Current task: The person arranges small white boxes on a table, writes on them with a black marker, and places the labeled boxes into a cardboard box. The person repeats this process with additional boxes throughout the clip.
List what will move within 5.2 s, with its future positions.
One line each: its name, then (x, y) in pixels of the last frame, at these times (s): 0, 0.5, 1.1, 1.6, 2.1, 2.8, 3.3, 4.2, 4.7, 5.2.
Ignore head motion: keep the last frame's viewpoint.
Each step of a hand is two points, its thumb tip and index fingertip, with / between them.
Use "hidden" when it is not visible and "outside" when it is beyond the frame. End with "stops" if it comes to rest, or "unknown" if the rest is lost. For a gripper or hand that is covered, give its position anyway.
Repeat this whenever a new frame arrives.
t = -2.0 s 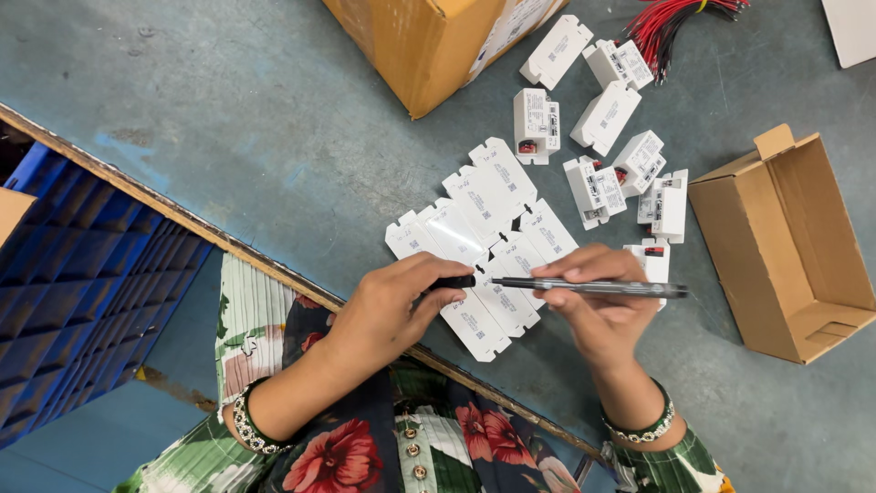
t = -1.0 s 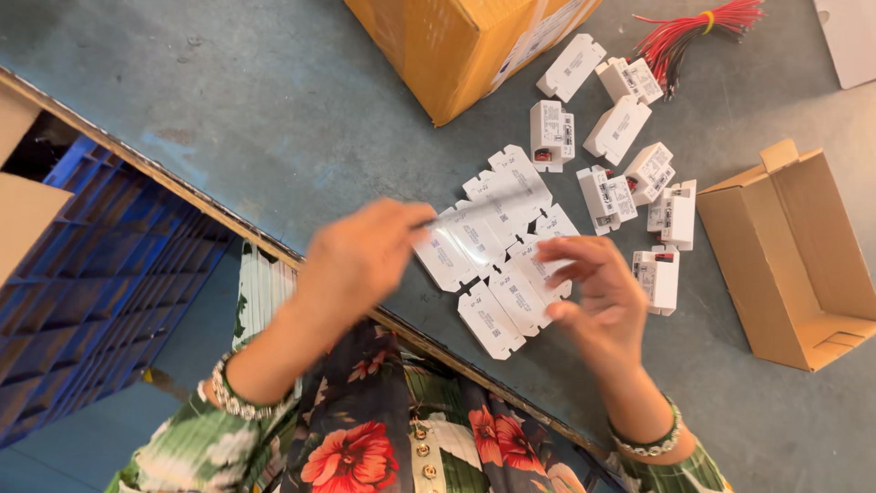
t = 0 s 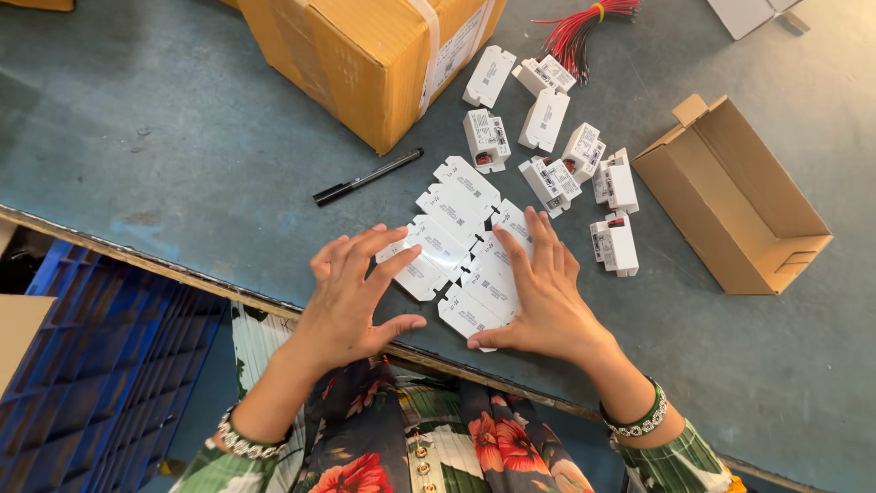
row of four small white boxes: (493, 277) (493, 266) (532, 304) (525, 305) (644, 231) (729, 187) stops
row of four small white boxes: (441, 229) (441, 228) (442, 227) (442, 227) (442, 227) (442, 227) (434, 234) (739, 165) (749, 168) (749, 168)
small white box: (616, 181) (616, 181) (616, 181) (616, 181) (616, 181) (616, 181) (616, 181) (616, 181) (616, 185) (578, 228)
small white box: (486, 140) (486, 140) (486, 140) (486, 140) (486, 140) (486, 140) (486, 140) (486, 140) (486, 140) (432, 176)
small white box: (545, 119) (545, 119) (545, 119) (545, 119) (545, 119) (545, 119) (545, 119) hidden hidden (496, 198)
small white box: (549, 185) (549, 185) (549, 185) (549, 185) (549, 185) (549, 185) (549, 185) (549, 185) (549, 185) (506, 249)
small white box: (583, 152) (583, 152) (583, 152) (583, 152) (583, 152) (583, 152) (583, 152) (583, 152) (583, 152) (539, 206)
small white box: (615, 244) (615, 244) (615, 244) (615, 244) (615, 244) (615, 244) (615, 244) (615, 244) (617, 250) (596, 280)
left hand: (423, 323)/(412, 249) (421, 305)/(404, 245) (426, 349)/(416, 278) (489, 369)/(493, 294) (590, 273)/(642, 190) (537, 209)/(586, 125) (392, 294)/(390, 240) (754, 101)/(862, 30) (615, 153)/(616, 113) (540, 212)/(553, 163)
right hand: (472, 350)/(501, 227) (467, 336)/(492, 224) (519, 361)/(550, 246) (507, 349)/(547, 238) (615, 262)/(697, 164) (565, 258)/(591, 217) (444, 210)/(462, 168) (762, 184)/(825, 184) (588, 200)/(615, 154) (565, 242)/(568, 202)

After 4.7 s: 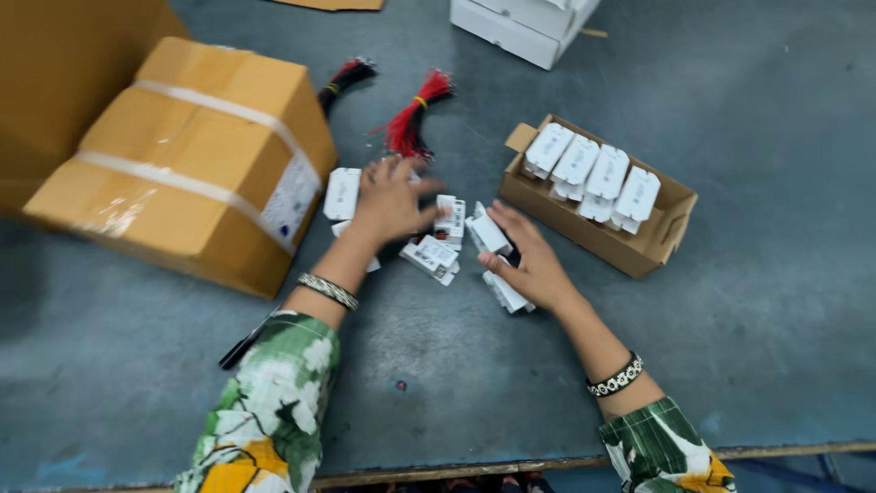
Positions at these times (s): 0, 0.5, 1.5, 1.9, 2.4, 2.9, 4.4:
small white box: (487, 231) (472, 281) (392, 391) (386, 408) (355, 394) (338, 414) (343, 419)
small white box: (350, 241) (321, 295) (350, 301) (334, 354) (345, 358) (330, 379) (338, 383)
small white box: hidden (390, 287) (394, 295) (394, 295) (393, 296) (364, 319) (352, 339)
small white box: (431, 259) (421, 326) (418, 333) (418, 333) (418, 333) hidden (414, 397)
small white box: (449, 218) (421, 282) (381, 297) stops
small white box: (508, 289) (497, 328) (442, 338) stops
left hand: (471, 206)/(461, 173) (429, 284)/(426, 236) (357, 319)/(340, 284) (326, 388)/(321, 344) (378, 412)/(345, 339) (367, 440)/(318, 342) (365, 446)/(343, 356)
right hand: (473, 252)/(479, 204) (473, 296)/(461, 259) (404, 421)/(403, 371) (408, 427)/(400, 389) (423, 311)/(387, 297) (371, 341)/(350, 313) (443, 419)/(417, 369)

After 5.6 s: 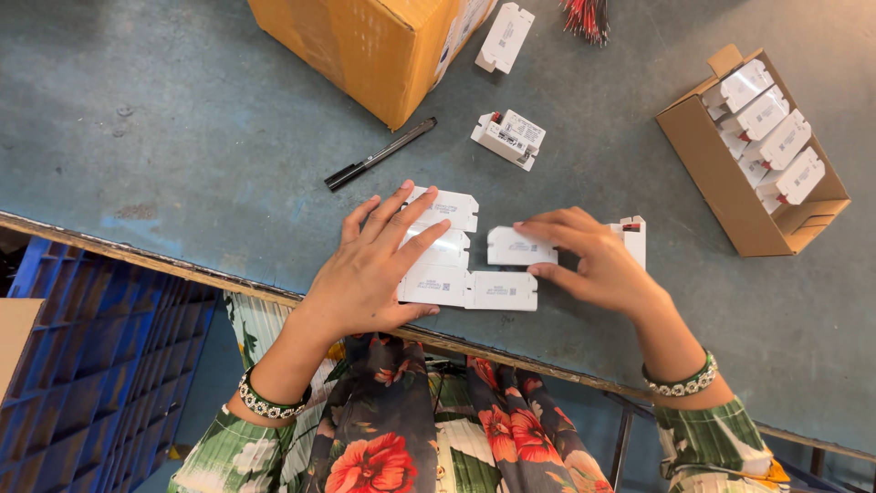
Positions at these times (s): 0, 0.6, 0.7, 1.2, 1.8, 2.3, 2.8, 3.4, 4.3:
black marker: (381, 153) (381, 153) (381, 153) (381, 153) (381, 153) (381, 153) (381, 153) (414, 215) (472, 323)
small white box: (433, 285) (429, 281) (429, 280) (433, 283) (431, 281) (436, 282) (440, 268) (431, 256) (431, 256)
small white box: (438, 248) (436, 246) (435, 246) (437, 247) (435, 246) (440, 245) (458, 239) (452, 227) (452, 227)
small white box: (442, 210) (439, 207) (440, 207) (444, 209) (440, 207) (439, 206) (479, 203) stops
small white box: (501, 290) (501, 290) (501, 290) (501, 290) (501, 290) (496, 289) (480, 302) stops
small white box: (521, 246) (502, 257) (502, 257) (502, 257) (502, 257) (499, 255) (502, 274) stops
small white box: (508, 140) (505, 139) (495, 131) (539, 212) (510, 215) (503, 217) (526, 245) (533, 253) (533, 253)
left hand: (433, 316)/(446, 225) (429, 314)/(442, 224) (430, 312)/(443, 222) (434, 314)/(445, 225) (432, 313)/(443, 222) (480, 317)/(469, 228) (454, 319)/(490, 239) (420, 269)/(421, 257) (438, 336)/(442, 307)
right hand: (532, 275)/(520, 229) (493, 165)/(506, 104) (481, 151)/(487, 96) (553, 238)/(548, 190) (528, 238)/(513, 192) (496, 324)/(491, 201) (466, 322)/(518, 230) (503, 310)/(494, 260) (510, 323)/(491, 280)

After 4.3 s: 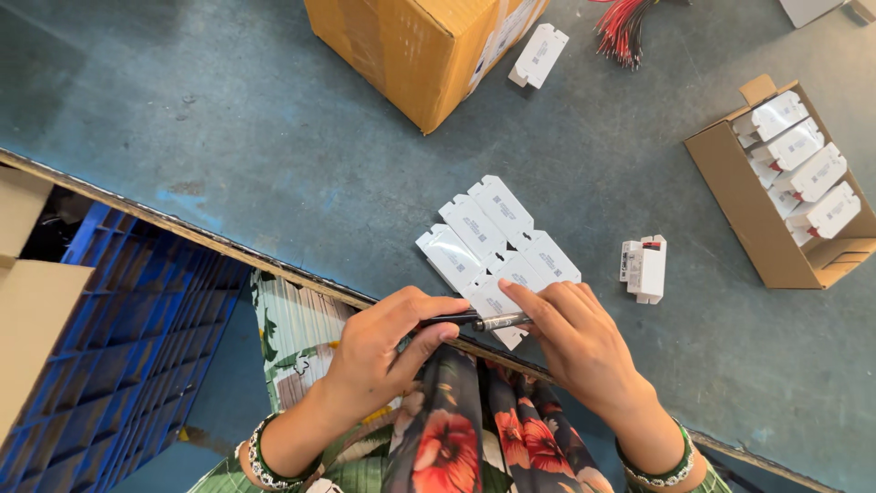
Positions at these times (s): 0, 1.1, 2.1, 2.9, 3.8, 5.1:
black marker: (486, 322) (485, 375) (688, 355) (562, 317) (522, 324) (528, 326)
small white box: (449, 256) (449, 256) hidden (462, 280) stops
small white box: (495, 307) (495, 307) (511, 322) hidden hidden hidden
small white box: (524, 279) (524, 279) (537, 293) hidden hidden hidden
left hand: (451, 332)/(457, 305) (443, 391)/(472, 371) (502, 342)/(558, 282) (437, 293)/(436, 263) (439, 295)/(432, 277) (440, 291)/(431, 283)
right hand: (523, 330)/(508, 284) (498, 371)/(498, 405) (677, 334)/(661, 277) (469, 296)/(483, 295) (462, 306)/(478, 301) (464, 310)/(478, 303)

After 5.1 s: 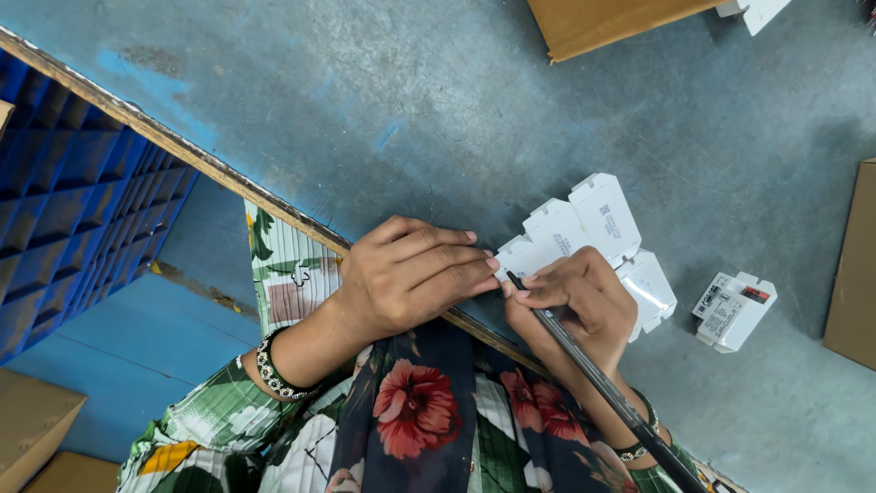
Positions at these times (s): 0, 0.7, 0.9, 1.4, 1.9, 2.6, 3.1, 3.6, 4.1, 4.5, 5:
black marker: (602, 385) (605, 384) (603, 384) (608, 386) (603, 385) (608, 382) (619, 384) (615, 383) (666, 348) (647, 352) (645, 352)
small white box: (524, 264) (524, 262) (523, 263) (523, 264) (522, 263) (522, 261) (522, 263) (522, 265) (524, 286) stops
right hand: (508, 295)/(528, 296) (511, 292)/(530, 295) (511, 296)/(529, 299) (517, 290)/(536, 294) (512, 293)/(531, 296) (515, 288)/(535, 293) (518, 286)/(540, 292) (519, 287)/(537, 294) (552, 253)/(574, 258) (542, 258)/(563, 264) (541, 255)/(563, 261)

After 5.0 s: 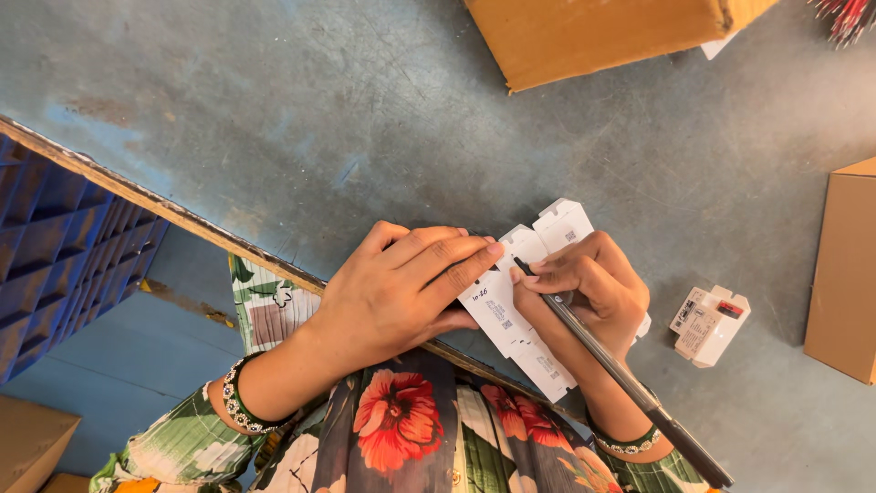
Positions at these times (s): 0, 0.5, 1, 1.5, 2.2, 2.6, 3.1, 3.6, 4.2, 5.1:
black marker: (620, 373) (625, 374) (641, 377) (628, 376) (633, 375) (637, 366) (638, 369) (665, 345) (659, 349) (679, 351)
small white box: (530, 259) (529, 259) (529, 260) (529, 262) (529, 261) (528, 264) (528, 264) (528, 280) (526, 283) hidden
right hand: (517, 276)/(538, 283) (519, 274)/(541, 283) (531, 271)/(556, 286) (524, 276)/(547, 286) (525, 274)/(549, 284) (530, 267)/(554, 276) (533, 271)/(554, 283) (557, 251)/(580, 262) (548, 259)/(572, 267) (562, 254)/(589, 268)

